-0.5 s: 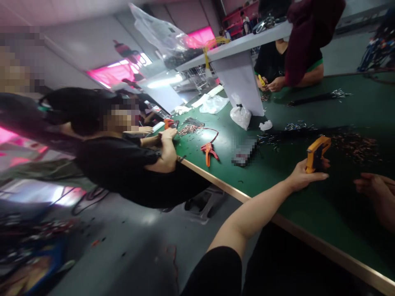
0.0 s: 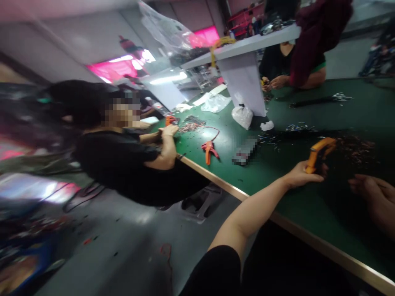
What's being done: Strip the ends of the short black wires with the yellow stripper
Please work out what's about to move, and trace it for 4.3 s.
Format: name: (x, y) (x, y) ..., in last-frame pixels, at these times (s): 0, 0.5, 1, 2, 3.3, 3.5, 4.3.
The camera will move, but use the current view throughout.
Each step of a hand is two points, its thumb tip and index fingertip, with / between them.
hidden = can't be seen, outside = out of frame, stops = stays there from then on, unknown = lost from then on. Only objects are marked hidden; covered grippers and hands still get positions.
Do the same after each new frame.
yellow wire stripper: (318, 156) (323, 163) (324, 165) (321, 161) (331, 177) (331, 177) (319, 162)
short black wire: (382, 192) (375, 196) (367, 199) outside (392, 180) (394, 180) (393, 183)
left hand: (326, 183)/(325, 170) (337, 190)/(337, 182) (338, 190)/(335, 186) (331, 186)/(332, 185) (339, 203)/(334, 201) (344, 203)/(331, 201) (333, 188)/(332, 181)
right hand: (361, 177)/(353, 178) (360, 186)/(348, 180) (353, 192)/(342, 184) outside/(375, 177) (392, 173)/(369, 177) outside/(372, 177) (390, 180)/(373, 175)

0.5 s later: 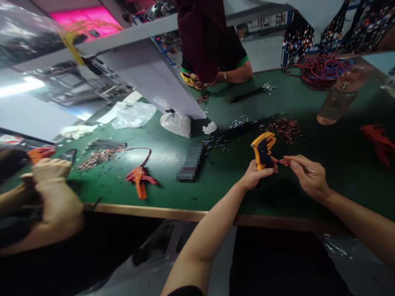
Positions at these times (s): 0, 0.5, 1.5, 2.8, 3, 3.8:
yellow wire stripper: (262, 151) (263, 152) (259, 150) (270, 162) (271, 162) (259, 151)
short black wire: (299, 166) (294, 172) (308, 151) (308, 148) (308, 148) (307, 151)
left hand: (276, 171)/(277, 163) (277, 171)/(277, 167) (271, 171)/(274, 168) (278, 183)/(278, 180) (282, 181)/(276, 182) (273, 171)/(274, 163)
right hand: (289, 162)/(281, 160) (285, 170)/(275, 167) (307, 147)/(297, 150) (305, 144)/(296, 150) (307, 144)/(297, 150) (304, 149)/(296, 149)

